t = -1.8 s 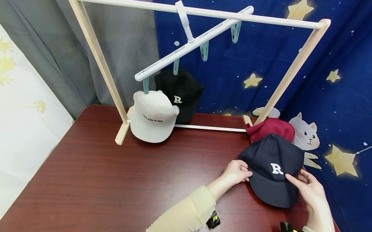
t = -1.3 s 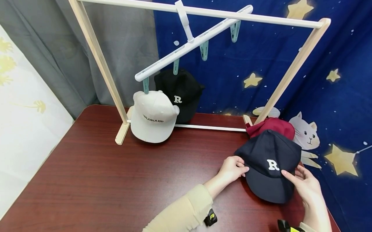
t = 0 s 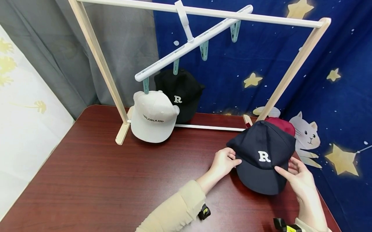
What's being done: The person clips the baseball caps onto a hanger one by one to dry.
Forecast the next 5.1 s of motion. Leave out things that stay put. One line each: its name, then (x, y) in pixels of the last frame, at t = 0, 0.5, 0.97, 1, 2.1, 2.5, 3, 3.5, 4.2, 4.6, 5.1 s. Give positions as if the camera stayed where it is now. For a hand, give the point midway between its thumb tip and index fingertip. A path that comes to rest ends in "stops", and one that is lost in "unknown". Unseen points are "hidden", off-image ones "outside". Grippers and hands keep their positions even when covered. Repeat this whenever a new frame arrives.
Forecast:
navy baseball cap with white R: (263, 156) (259, 154) (253, 150) (253, 150) (243, 142) (240, 138) (234, 133) (231, 129) (226, 121) (225, 117) (225, 114)
left hand: (236, 159) (231, 157) (226, 154) (226, 154) (215, 147) (212, 144) (207, 140) (204, 135) (199, 127) (198, 123) (197, 120)
right hand: (282, 162) (278, 161) (273, 156) (273, 156) (263, 147) (259, 143) (253, 138) (249, 132) (246, 125) (244, 122) (244, 120)

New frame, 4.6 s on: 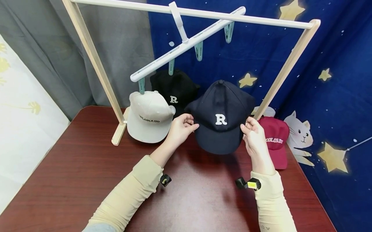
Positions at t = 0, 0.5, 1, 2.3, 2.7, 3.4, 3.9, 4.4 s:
navy baseball cap with white R: (220, 117) (220, 113) (219, 111) (220, 102) stops
left hand: (193, 123) (192, 120) (192, 118) (191, 107) (188, 101) (184, 83) (186, 71) (187, 66)
right hand: (239, 122) (238, 119) (238, 116) (238, 107) stops

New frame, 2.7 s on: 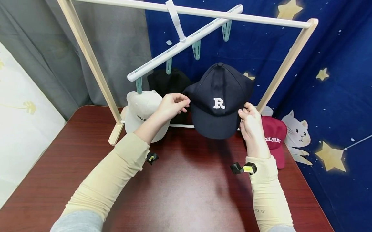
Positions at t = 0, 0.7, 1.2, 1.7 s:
left hand: (186, 101) (182, 82) (184, 71) (185, 65)

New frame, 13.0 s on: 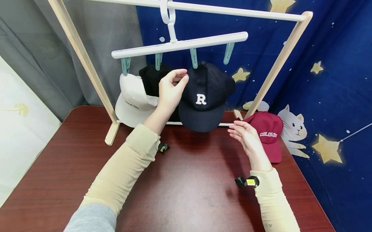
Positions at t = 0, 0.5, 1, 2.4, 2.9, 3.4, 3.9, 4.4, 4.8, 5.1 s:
left hand: (184, 73) (196, 84) (213, 103) (232, 127) (238, 131) (236, 135) (237, 140) (239, 142) stops
right hand: (231, 124) (241, 126) (251, 127) (282, 133) (282, 135) (279, 138) (276, 140) (277, 143) stops

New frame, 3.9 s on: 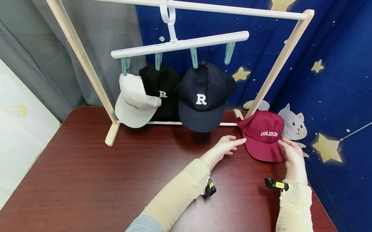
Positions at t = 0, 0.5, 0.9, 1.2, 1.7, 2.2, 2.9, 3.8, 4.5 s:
left hand: (238, 139) (240, 142) (240, 143) (241, 144) (243, 146) (243, 146) (244, 147) (246, 149) (243, 149)
right hand: (276, 139) (278, 142) (280, 144) (279, 143) (278, 143) (278, 144) (277, 145) (275, 147) (274, 149)

